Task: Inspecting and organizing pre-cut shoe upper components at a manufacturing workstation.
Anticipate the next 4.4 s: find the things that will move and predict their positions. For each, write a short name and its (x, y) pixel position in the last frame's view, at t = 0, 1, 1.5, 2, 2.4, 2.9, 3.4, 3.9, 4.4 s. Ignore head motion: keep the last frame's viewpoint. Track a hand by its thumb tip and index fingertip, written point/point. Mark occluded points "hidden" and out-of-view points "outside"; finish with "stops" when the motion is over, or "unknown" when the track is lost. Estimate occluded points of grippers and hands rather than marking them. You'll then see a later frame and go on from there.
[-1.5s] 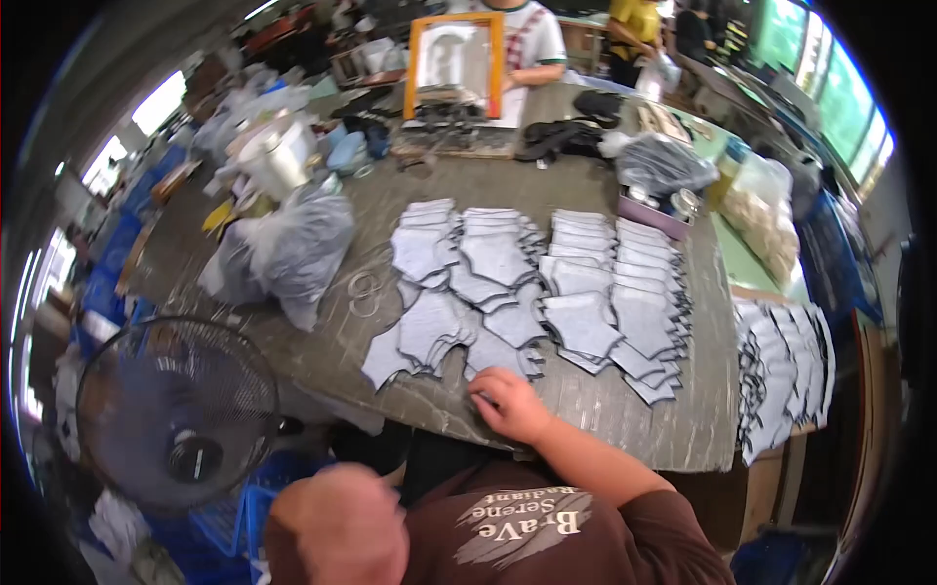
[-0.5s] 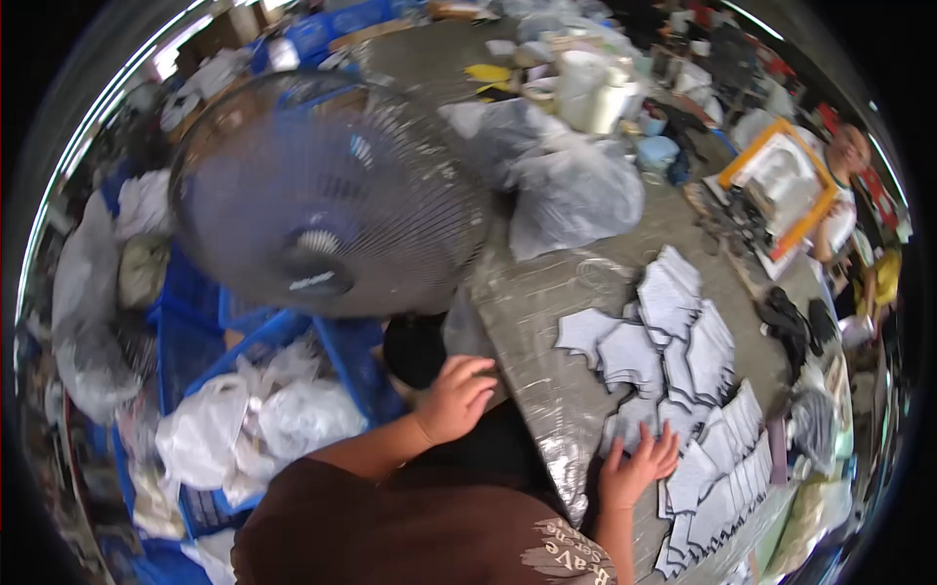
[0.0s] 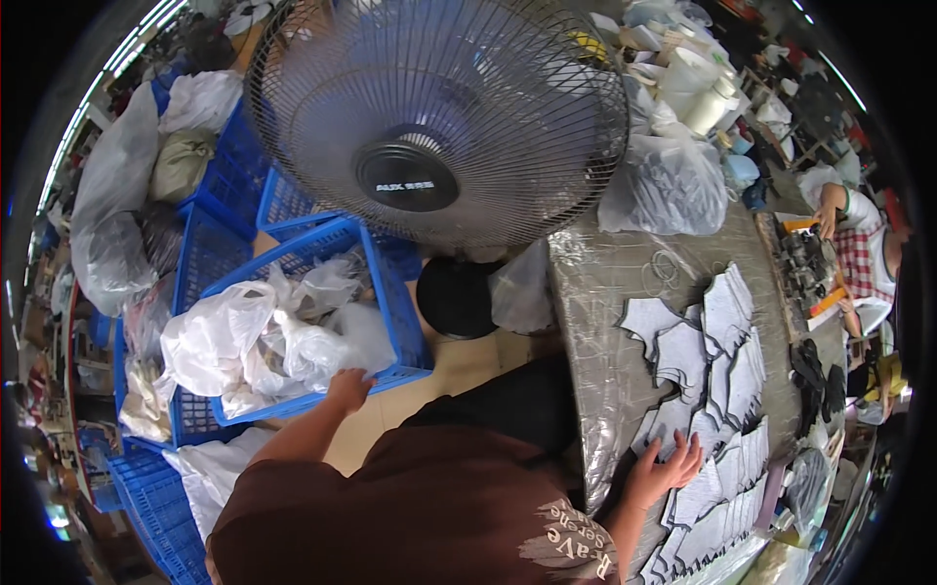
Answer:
knotted plastic bag of dark pieces: (662, 184) (662, 184) (662, 184) (670, 178) (637, 166) (637, 160) (635, 167) (650, 186) (684, 192)
long translucent plastic bag: (325, 348) (336, 372) (337, 360) hidden hidden hidden hidden hidden hidden
left hand: (372, 385)/(362, 372) (378, 426)/(378, 421) (417, 391)/(415, 376) (706, 155)/(679, 131) (644, 131)/(618, 114) (630, 105)/(627, 100) (645, 75)/(636, 67) (675, 103)/(650, 72) (692, 261)/(704, 256)

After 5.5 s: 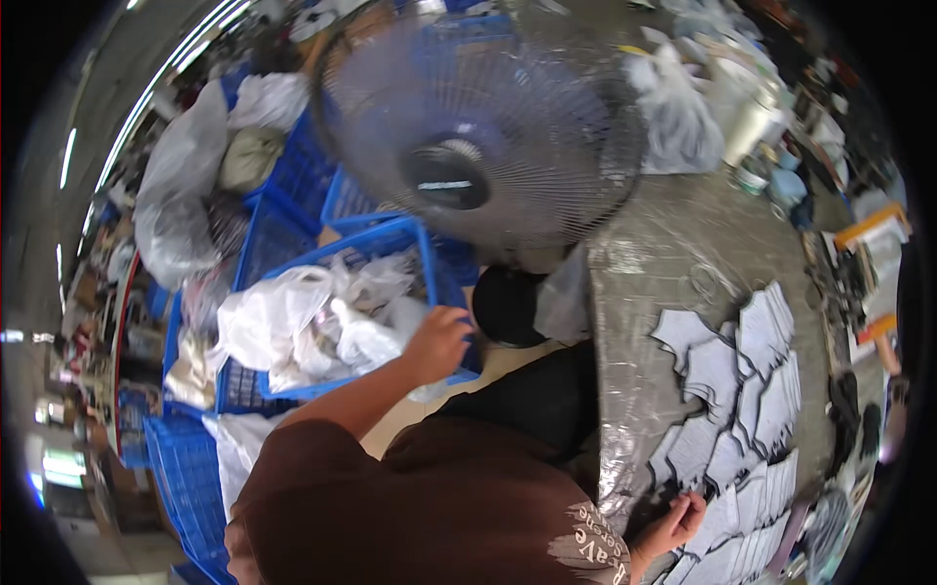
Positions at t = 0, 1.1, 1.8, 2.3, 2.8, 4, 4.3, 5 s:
clear bag of labeled template bundles: hidden hidden (323, 269) (372, 308) (386, 311) (541, 376) (530, 360) (532, 366)
long translucent plastic bag: (373, 344) (400, 336) (340, 340) (345, 344) (352, 346) (550, 452) (536, 439) (562, 432)
pile of taped brown templates: hidden hidden hidden (351, 289) (373, 295) (551, 450) (532, 429) (580, 403)
left hand: (461, 346)/(466, 333) (362, 302)/(341, 305) (279, 298)/(289, 286) (300, 290)/(314, 273) (315, 288)/(327, 265) (490, 468)/(508, 457) (467, 434)/(486, 430) (504, 466)/(534, 458)
right hand: (685, 499)/(685, 495) (694, 492)/(690, 491) (691, 491)/(690, 487) (689, 488)/(689, 486) (689, 490)/(690, 486) (532, 476)/(551, 445) (511, 488)/(505, 466) (529, 456)/(571, 429)

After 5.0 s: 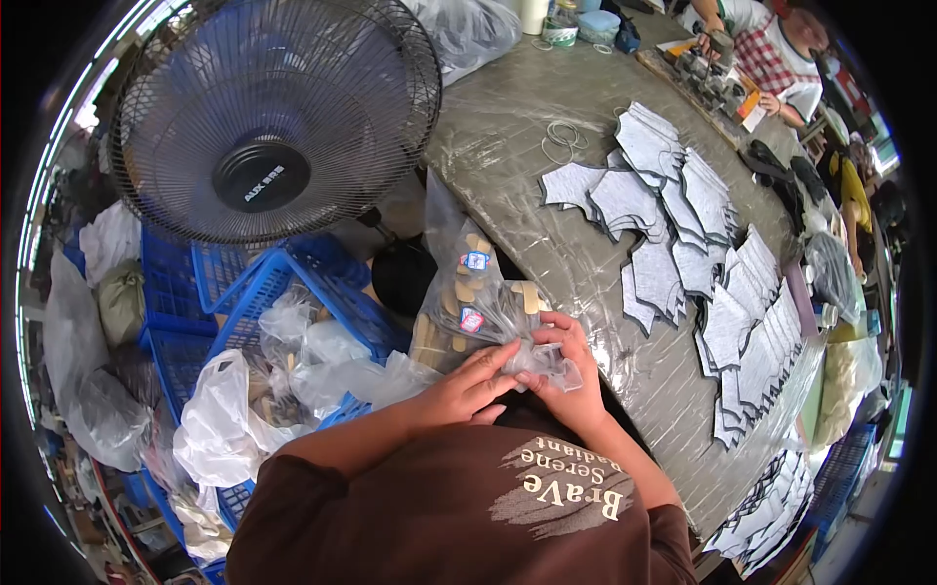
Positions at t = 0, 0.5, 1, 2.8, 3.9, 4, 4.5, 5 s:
clear bag of labeled template bundles: (457, 300) (460, 296) (467, 293) hidden (510, 82) (520, 65) (491, 84) (518, 80)
long translucent plastic bag: (524, 336) (525, 330) (555, 339) (480, 326) (671, 248) (735, 268) (796, 350) (803, 358)
pile of taped brown templates: (524, 304) (526, 300) (534, 307) (533, 314) (676, 425) (684, 439) (711, 407) (691, 367)
left hand: (498, 408)/(519, 381) (502, 379)/(518, 363) (528, 371)/(533, 352) (488, 282)/(494, 277) outside outside (470, 71)/(442, 69) (685, 346)/(704, 328)
right hand: (513, 383)/(533, 332) (535, 350)/(543, 343) (562, 365)/(608, 344) (529, 361)/(553, 296) (712, 433)/(722, 396) (730, 441)/(734, 413) (765, 421)/(744, 389) (807, 413)/(818, 358)

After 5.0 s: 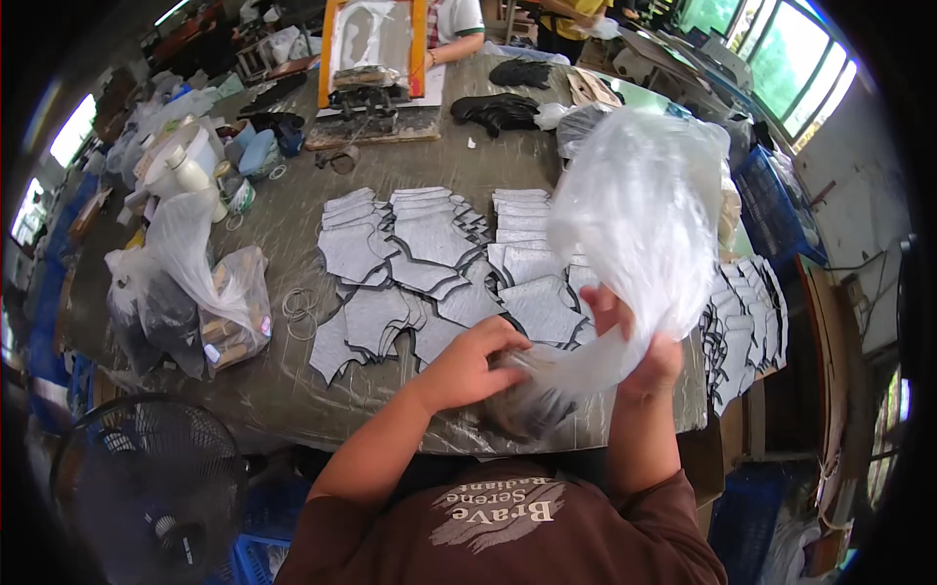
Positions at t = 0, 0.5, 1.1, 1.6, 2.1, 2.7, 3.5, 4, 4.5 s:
long translucent plastic bag: (622, 278) (716, 273) (539, 215) (543, 292) (601, 377) (350, 244) (302, 291) (213, 297) (238, 304)
pile of taped brown templates: (524, 402) (604, 395) (565, 391) (547, 389) (487, 399) (397, 410) (329, 374) (237, 326) (254, 343)
left hand: (515, 373)/(517, 344) (463, 343)/(483, 305) (518, 344)/(510, 292) (550, 242)/(523, 197) (618, 291)/(630, 271) (397, 458)/(360, 388) (284, 402)/(283, 394) (148, 361)/(150, 353) (124, 335)/(130, 326)
right hand: (660, 339)/(637, 260) (666, 347)/(660, 288) (551, 320)/(568, 282) (608, 361)/(608, 358) (564, 413)/(557, 344) (359, 372)/(311, 358) (372, 387)/(368, 375) (264, 222)/(265, 221) (286, 228)/(289, 226)

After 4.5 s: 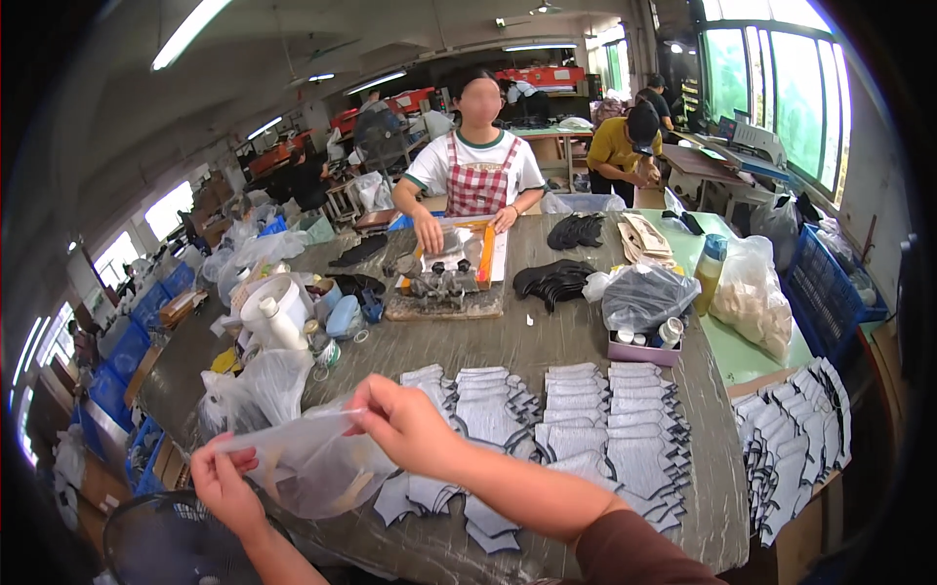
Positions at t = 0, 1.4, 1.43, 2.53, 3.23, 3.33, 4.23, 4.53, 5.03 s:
long translucent plastic bag: (315, 461) (281, 384) (284, 380) (509, 410) outside outside outside outside outside
pile of taped brown templates: (325, 483) (380, 446) (381, 444) hidden (366, 447) stops
left hand: (215, 451)/(222, 447) (172, 245)/(162, 275) (169, 239)/(157, 269) (513, 541)/(471, 501) outside outside outside outside outside/(418, 582)
right hand: (355, 419)/(357, 417) (684, 331)/(689, 300) (665, 348)/(668, 314) (371, 439)/(376, 379) outside/(434, 584) outside outside outside outside/(413, 571)

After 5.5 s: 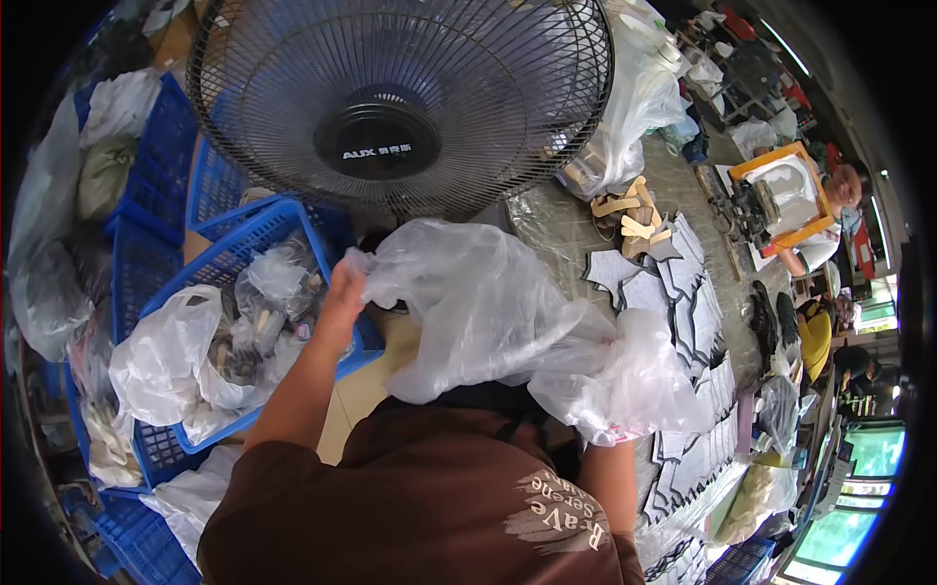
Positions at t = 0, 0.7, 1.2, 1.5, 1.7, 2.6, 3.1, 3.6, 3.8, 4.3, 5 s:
long translucent plastic bag: (615, 380) (582, 328) (516, 305) (518, 289) (539, 313) (450, 304) (291, 329) (303, 355) (305, 354) hidden hidden
crumpled whitish plastic bag: (454, 300) (555, 336) (504, 354) (547, 372) (561, 368) hidden hidden hidden hidden hidden hidden
left hand: (360, 274)/(358, 260) (364, 320)/(380, 308) (448, 353)/(454, 323) (481, 324)/(504, 317) (486, 330)/(496, 326) (449, 341)/(455, 334) (332, 340)/(337, 333) (346, 349)/(354, 341) (311, 341)/(316, 332) (596, 250)/(618, 227) (608, 257)/(600, 266)
right hand: (599, 362)/(576, 346) (614, 315)/(592, 298) (518, 327)/(481, 331) (499, 379)/(533, 338) (566, 349)/(571, 333) (487, 414)/(470, 403) (466, 408)/(455, 380) (773, 584)/(785, 574) unknown

